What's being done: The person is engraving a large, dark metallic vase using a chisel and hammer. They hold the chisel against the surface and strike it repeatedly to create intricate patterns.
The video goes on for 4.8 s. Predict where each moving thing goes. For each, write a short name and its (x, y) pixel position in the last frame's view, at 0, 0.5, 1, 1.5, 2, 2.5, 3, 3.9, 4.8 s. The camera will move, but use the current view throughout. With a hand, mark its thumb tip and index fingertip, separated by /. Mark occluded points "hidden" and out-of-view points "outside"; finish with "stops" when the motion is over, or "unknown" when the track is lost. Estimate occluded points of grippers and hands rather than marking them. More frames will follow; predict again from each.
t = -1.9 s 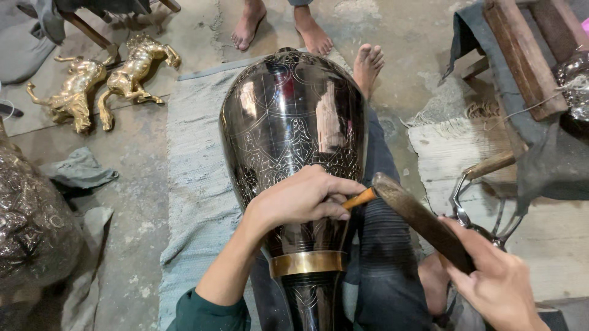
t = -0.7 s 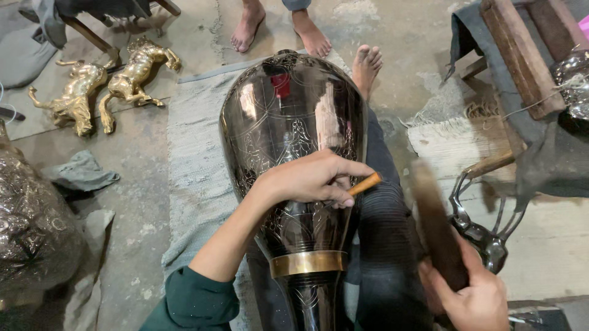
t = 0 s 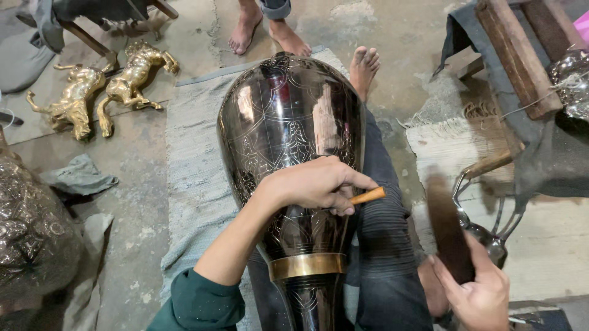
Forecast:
orange-handled chisel: (366, 197) (318, 162) (303, 190) (327, 177) (307, 194) (350, 183) (360, 187) (367, 201) (310, 169)
flat wooden mallet stick: (448, 230) (452, 205) (385, 181) (404, 160) (359, 156) (424, 199) (461, 209) (432, 235) (426, 223)
left hand: (348, 209)/(381, 190) (332, 183)/(332, 152) (318, 195)/(299, 178) (333, 191)/(326, 166) (324, 197)/(310, 186) (348, 202)/(353, 176) (352, 209)/(363, 181) (350, 216)/(375, 197) (310, 189)/(313, 153)
right hand: (433, 260)/(453, 226) (443, 251)/(460, 207) (434, 214)/(411, 162) (459, 192)/(428, 136) (445, 191)/(399, 135) (458, 238)/(460, 190) (443, 257)/(465, 218) (431, 266)/(454, 232) (405, 278)/(412, 253)

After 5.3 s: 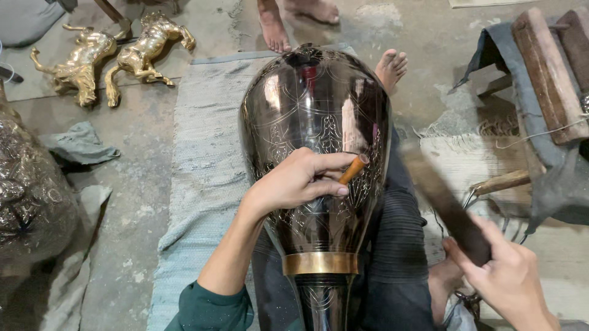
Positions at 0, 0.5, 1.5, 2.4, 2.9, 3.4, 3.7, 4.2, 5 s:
orange-handled chisel: (352, 171) (323, 165) (305, 176) (292, 184) (301, 191) (300, 187) (301, 183) (338, 172) (342, 174)
flat wooden mallet stick: (447, 206) (429, 133) (366, 127) (381, 141) (347, 156) (339, 139) (338, 139) (428, 162) (451, 189)
left hand: (346, 191)/(361, 159) (333, 184)/(329, 150) (321, 187)/(309, 167) (312, 187)/(301, 187) (316, 187)/(306, 185) (319, 188)/(309, 187) (320, 188)/(312, 186) (342, 191)/(336, 173) (344, 197)/(351, 160)
right hand: (447, 245)/(462, 216) (479, 187)/(472, 139) (468, 173)/(441, 119) (483, 159)/(442, 110) (448, 132)/(409, 99) (456, 137)/(418, 102) (451, 141)/(419, 102) (479, 192)/(473, 144) (491, 236)/(486, 197)

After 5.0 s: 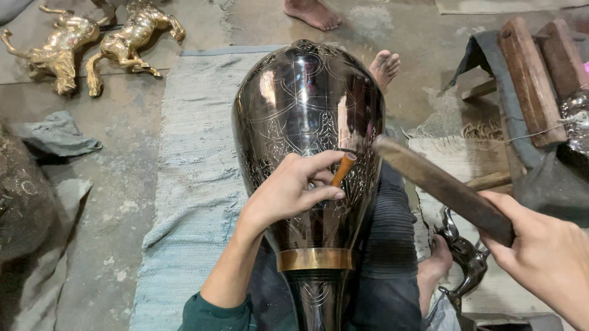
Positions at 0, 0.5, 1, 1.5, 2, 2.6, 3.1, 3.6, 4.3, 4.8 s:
orange-handled chisel: (342, 171) (360, 185) (360, 191) (339, 183) (302, 191) (305, 184) (320, 181) (335, 183) (366, 206) (366, 204)
flat wooden mallet stick: (444, 188) (459, 203) (443, 204) (442, 176) (383, 148) (409, 165) (412, 163) (428, 176) (462, 244) (431, 242)
left hand: (344, 193)/(352, 157) (350, 204)/(371, 170) (349, 209)/(375, 177) (338, 201)/(347, 167) (320, 196)/(302, 179) (322, 193)/(306, 171) (330, 194)/(319, 172) (342, 197)/(338, 167) (353, 220)/(384, 197) (352, 220)/(378, 196)
right hand: (481, 234)/(477, 197) (452, 237)/(470, 208) (470, 242)/(483, 211) (471, 219)/(474, 182) (462, 189)/(444, 130) (476, 202)/(463, 153) (475, 187)/(463, 138) (474, 198)/(472, 153) (452, 273)/(472, 243) (442, 280)/(461, 251)

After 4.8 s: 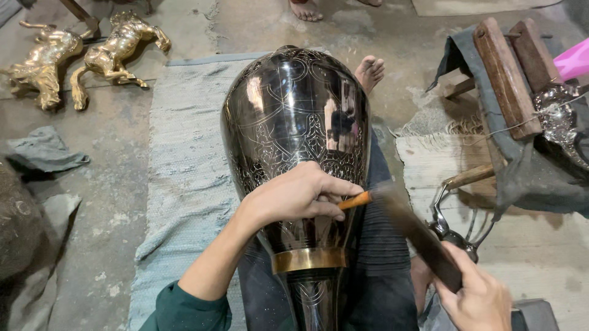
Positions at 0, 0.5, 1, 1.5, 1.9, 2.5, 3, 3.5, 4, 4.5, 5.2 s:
orange-handled chisel: (354, 201) (354, 199) (351, 188) (341, 180) (345, 185) (335, 182) (292, 174) (306, 178) (280, 192) (278, 215) (321, 156)
flat wooden mallet stick: (421, 235) (412, 251) (442, 241) (457, 177) (456, 201) (435, 193) (366, 132) (385, 155) (325, 150) (318, 189) (398, 164)
left hand: (342, 218)/(365, 193) (341, 214)/(368, 188) (336, 203)/(366, 183) (334, 198)/(350, 170) (334, 204)/(355, 177) (328, 201)/(343, 174) (308, 189)/(296, 166) (310, 190)/(309, 163) (300, 195)/(288, 188) (295, 202)/(285, 199) (329, 174)/(326, 139)
right hand: (433, 272)/(449, 242) (419, 285)/(435, 256) (420, 271)/(439, 242) (444, 231)/(462, 188) (446, 240)/(465, 201) (452, 235)/(458, 191) (433, 192)/(404, 119) (453, 177)/(417, 120) (444, 178)/(387, 121) (434, 181)/(364, 147) (442, 202)/(431, 158)

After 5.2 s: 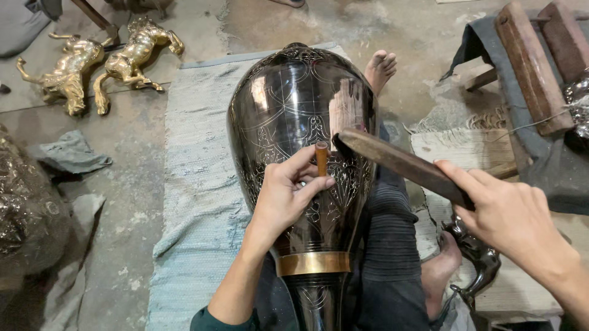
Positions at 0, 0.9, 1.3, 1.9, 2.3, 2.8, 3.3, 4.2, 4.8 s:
orange-handled chisel: (322, 161) (329, 156) (337, 162) (344, 170) (342, 174) (347, 177) (349, 182) (321, 164) (328, 167)
flat wooden mallet stick: (407, 166) (413, 128) (430, 139) (436, 172) (421, 181) (459, 183) (458, 177) (432, 199) (412, 139)
left hand: (330, 179)/(327, 144) (335, 176)/(333, 142) (340, 181)/(343, 148) (343, 188)/(351, 156) (344, 194)/(353, 162) (343, 197)/(355, 169) (344, 202)/(359, 172) (331, 179)/(322, 145) (334, 181)/(331, 151)
right hand: (454, 207)/(441, 161) (456, 179)/(444, 132) (465, 190)/(457, 143) (471, 216)/(468, 168) (477, 226)/(474, 176) (471, 227)/(480, 173) (458, 237)/(462, 191) (439, 255)/(447, 211) (478, 188)/(458, 126)

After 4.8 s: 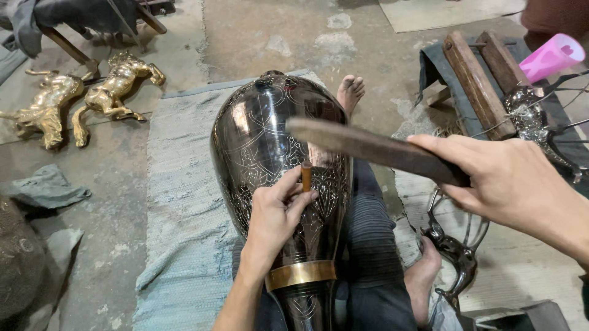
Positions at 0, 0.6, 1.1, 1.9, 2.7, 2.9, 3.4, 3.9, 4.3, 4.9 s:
orange-handled chisel: (306, 180) (302, 182) (303, 188) (302, 191) (303, 188) (305, 186) (317, 185) (321, 186) (306, 186) (317, 189)
flat wooden mallet stick: (377, 150) (380, 160) (382, 161) (374, 135) (381, 201) (383, 202) (395, 189) (401, 189) (424, 153) (399, 182)
left hand: (313, 193)/(308, 165) (311, 193)/(301, 172) (313, 197)/(302, 174) (313, 199)/(300, 183) (311, 201)/(306, 171) (310, 201)/(308, 168) (319, 202)/(321, 171) (323, 205)/(325, 174) (314, 204)/(312, 173) (320, 207)/(322, 177)
right hand: (436, 188)/(413, 137) (444, 185)/(414, 133) (448, 189)/(413, 136) (442, 192)/(416, 137) (428, 241)/(411, 193) (423, 240)/(413, 196) (441, 218)/(440, 175) (447, 226)/(439, 184) (446, 210)/(453, 165) (441, 218)/(435, 173)

